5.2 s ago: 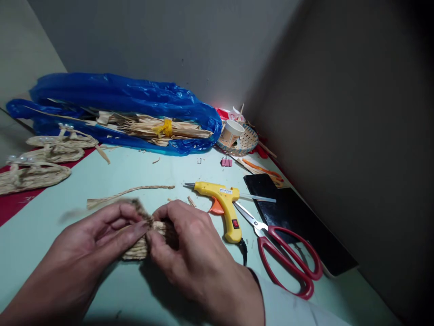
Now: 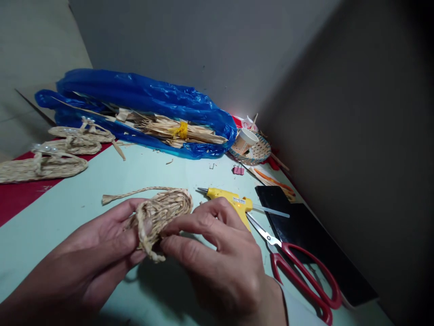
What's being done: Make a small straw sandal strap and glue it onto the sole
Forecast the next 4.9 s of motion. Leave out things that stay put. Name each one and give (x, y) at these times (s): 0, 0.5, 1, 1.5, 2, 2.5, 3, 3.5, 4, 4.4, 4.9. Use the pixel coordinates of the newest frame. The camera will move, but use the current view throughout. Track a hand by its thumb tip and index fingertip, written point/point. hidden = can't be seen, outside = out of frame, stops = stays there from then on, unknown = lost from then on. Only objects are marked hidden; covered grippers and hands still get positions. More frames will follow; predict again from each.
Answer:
woven straw sandal sole: (159, 213) (161, 216) (157, 220) (142, 212) (142, 212) (149, 217) (154, 222) (154, 227) (153, 232) (145, 230) (146, 232)
braided straw strap: (144, 243) (140, 244) (145, 244) (132, 225) (131, 219) (143, 224) (152, 218) (152, 225) (150, 231) (139, 224) (136, 231)
right hand: (171, 237)/(160, 251) (174, 233)/(170, 270) (174, 241)/(162, 263) (193, 216)/(180, 216) (181, 219)/(185, 239) (162, 226)/(187, 235) (165, 222)/(176, 230) (163, 225)/(176, 234) (160, 235)/(172, 238) (188, 215)/(176, 227) (179, 222)/(193, 253)

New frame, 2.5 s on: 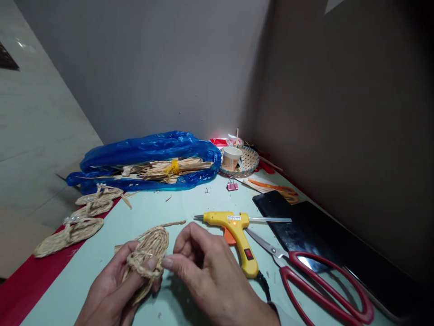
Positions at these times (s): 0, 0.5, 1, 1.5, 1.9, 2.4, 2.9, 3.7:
woven straw sandal sole: (148, 258) (153, 261) (153, 267) (153, 272) (148, 271) (151, 274) (151, 276) (159, 270)
braided straw strap: (141, 266) (150, 259) (148, 265) (149, 271) (143, 267) (143, 275) (141, 280) (153, 269)
right hand: (157, 263)/(178, 268) (160, 259)/(169, 265) (159, 263)/(170, 269) (157, 273)/(168, 273) (177, 248)/(171, 263) (170, 257)/(185, 284) (161, 273)/(156, 268) (170, 260)/(167, 266)

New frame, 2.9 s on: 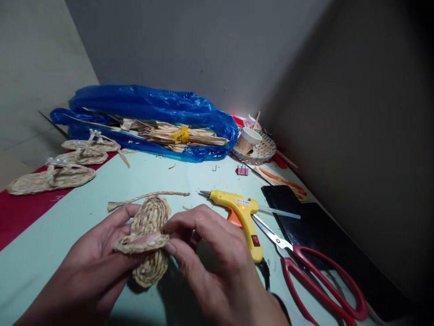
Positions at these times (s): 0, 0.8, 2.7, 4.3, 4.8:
woven straw sandal sole: (150, 242) (159, 237) (143, 222) (150, 220) (156, 240)
braided straw strap: (140, 245) (154, 235) (138, 219) (156, 214) (157, 232)
left hand: (170, 248)/(155, 198) (171, 238)/(156, 195) (162, 210)/(149, 186) unknown
right hand: (167, 244)/(161, 236) (177, 231)/(173, 236) (198, 193)/(193, 217) (197, 231)/(188, 235) (184, 230)/(178, 241)

